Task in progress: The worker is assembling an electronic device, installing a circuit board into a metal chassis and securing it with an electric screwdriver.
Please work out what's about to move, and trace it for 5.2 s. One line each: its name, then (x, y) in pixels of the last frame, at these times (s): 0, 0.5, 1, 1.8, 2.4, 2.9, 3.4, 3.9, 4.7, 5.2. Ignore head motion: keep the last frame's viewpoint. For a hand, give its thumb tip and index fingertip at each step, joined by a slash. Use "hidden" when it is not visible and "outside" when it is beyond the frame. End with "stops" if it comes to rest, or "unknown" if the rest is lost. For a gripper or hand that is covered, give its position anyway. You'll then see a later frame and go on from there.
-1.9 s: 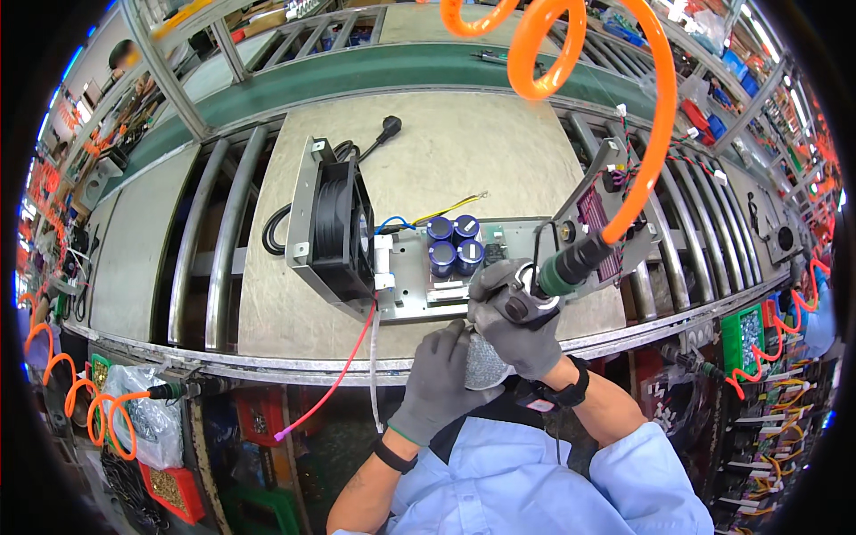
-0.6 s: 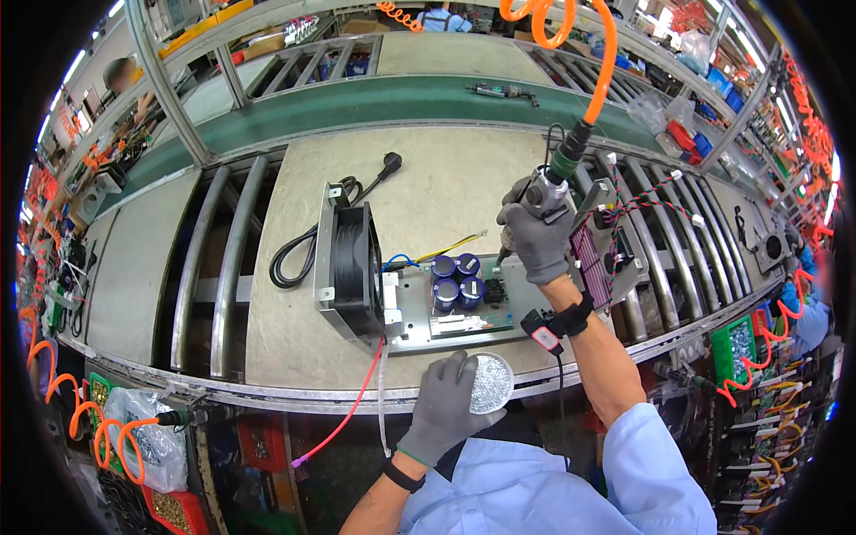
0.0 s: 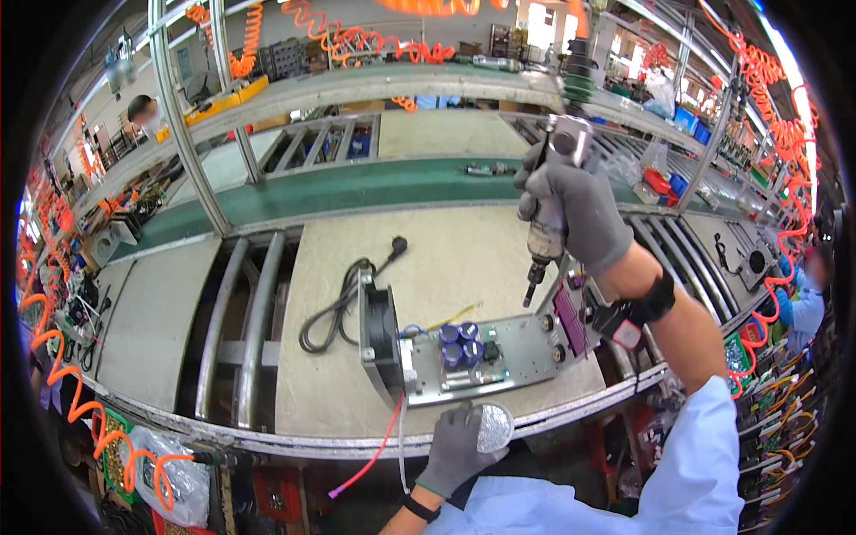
pneumatic screwdriver with orange coiled hose: (559, 174) (470, 113) (462, 116) stops
small round dish of screws: (492, 428) (493, 430) (494, 427) outside outside outside outside hidden hidden hidden
yellow and black wire with metal terminal: (452, 318) (452, 318) (452, 318) (441, 326) (434, 331) (446, 336) (455, 362) (450, 366) (442, 373) (445, 377)
left hand: (502, 451)/(481, 409) (504, 459)/(482, 419) (509, 461)/(481, 416) outside outside (416, 495)/(397, 487) (449, 393)/(446, 379) (455, 378)/(446, 382) (443, 383)/(446, 390) (446, 394)/(442, 397)
right hand: (539, 178)/(536, 172) (459, 123)/(462, 120) (452, 137)/(459, 142) (441, 307)/(443, 298) (457, 327)/(469, 321) (457, 344)/(462, 342) (475, 385)/(472, 390) (463, 394)/(465, 409) (472, 324)/(477, 327) (458, 293)/(455, 273)

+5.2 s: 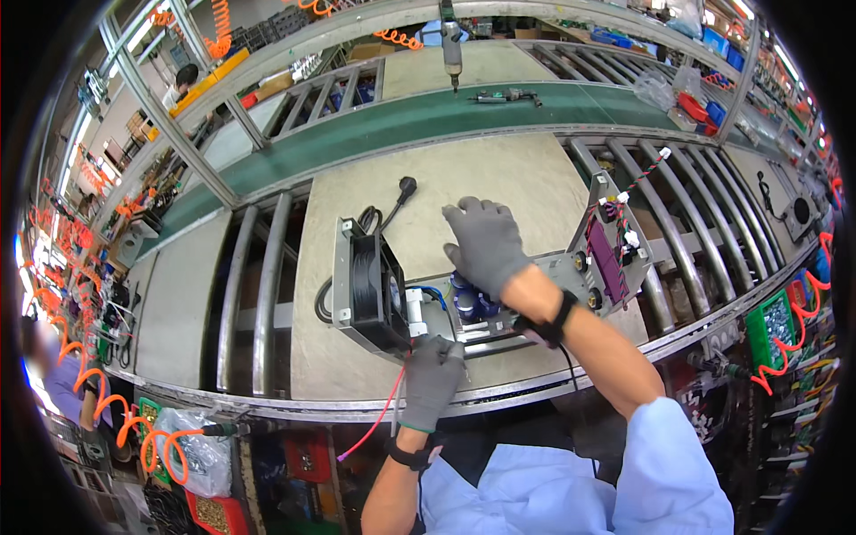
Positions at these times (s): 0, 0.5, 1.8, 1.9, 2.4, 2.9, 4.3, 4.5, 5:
yellow and black wire with metal terminal: (452, 330) (456, 334) (455, 333) (458, 335) (470, 324) (469, 321) stops
left hand: (455, 349)/(453, 353) (457, 342)/(454, 354) (463, 338)/(466, 349) (464, 338)/(468, 351) (457, 340)/(465, 317) (457, 343)/(464, 321) (465, 338)/(466, 325) stops
right hand: (457, 233)/(451, 211) outside (470, 357)/(472, 381) (471, 356)/(483, 375) (497, 332)/(499, 338) (497, 318)/(497, 317) (479, 274)/(482, 257) (476, 255)/(481, 249) (478, 263)/(482, 260)

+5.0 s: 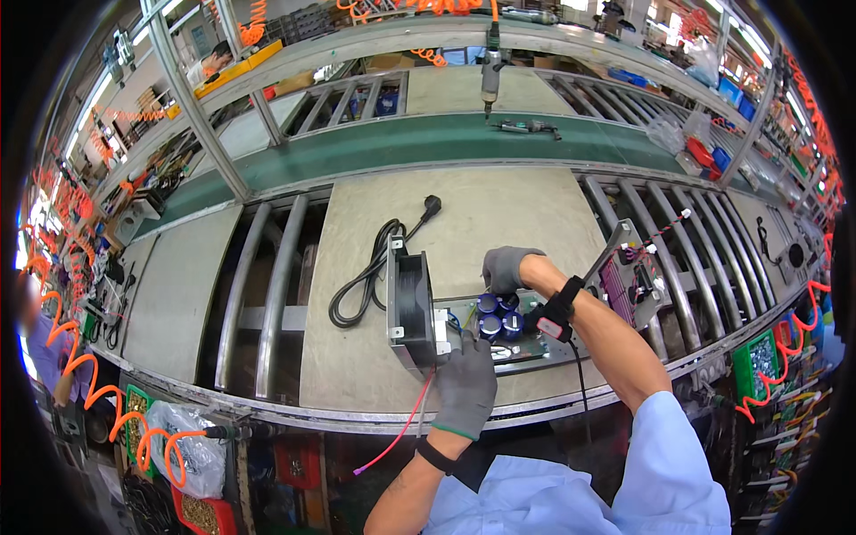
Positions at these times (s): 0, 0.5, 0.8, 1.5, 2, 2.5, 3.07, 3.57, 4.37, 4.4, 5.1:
white sleeved wire: (420, 416) (420, 416) (420, 416) (420, 416) (450, 425) (497, 384) (482, 341) (481, 346) (476, 319) (476, 320) (494, 321)
red wire with pink connector: (404, 431) (404, 431) (404, 431) (404, 431) (404, 431) (404, 431) (404, 431) (404, 431) (404, 431) (404, 431) (513, 386)
left hand: (478, 358)/(476, 348) (467, 369)/(473, 352) (469, 383)/(473, 366) (410, 459)/(404, 450) (431, 447)/(431, 440) (486, 368)/(492, 375) (490, 381)/(487, 365) (494, 384)/(491, 365) (444, 404)/(438, 388) (423, 409)/(415, 393) (497, 377)/(488, 377)
right hand: (496, 288)/(499, 286) (493, 284)/(494, 284) (491, 279)/(499, 261) (477, 409)/(473, 396) (460, 463)/(470, 465) (524, 438)/(527, 445) (516, 343)/(517, 334) (519, 348)/(521, 343) (510, 349)/(530, 340) (511, 351)/(532, 345) (538, 403)/(540, 399)

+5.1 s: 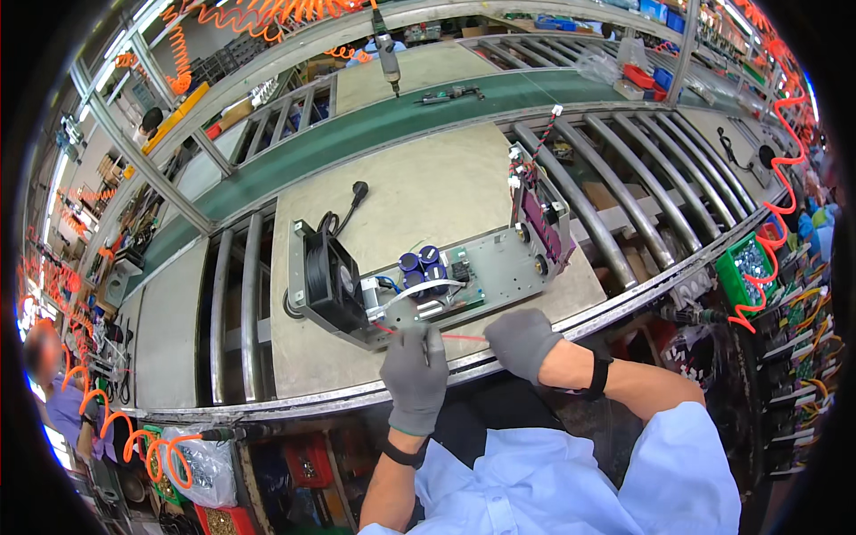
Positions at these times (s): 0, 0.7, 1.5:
red wire with pink connector: (448, 336) (439, 280) (439, 284)
left hand: (433, 330)/(427, 333) (421, 310)/(409, 291) (432, 310)/(411, 288)
right hand: (492, 351)/(496, 348) (477, 262)/(477, 261) (482, 273)/(489, 273)

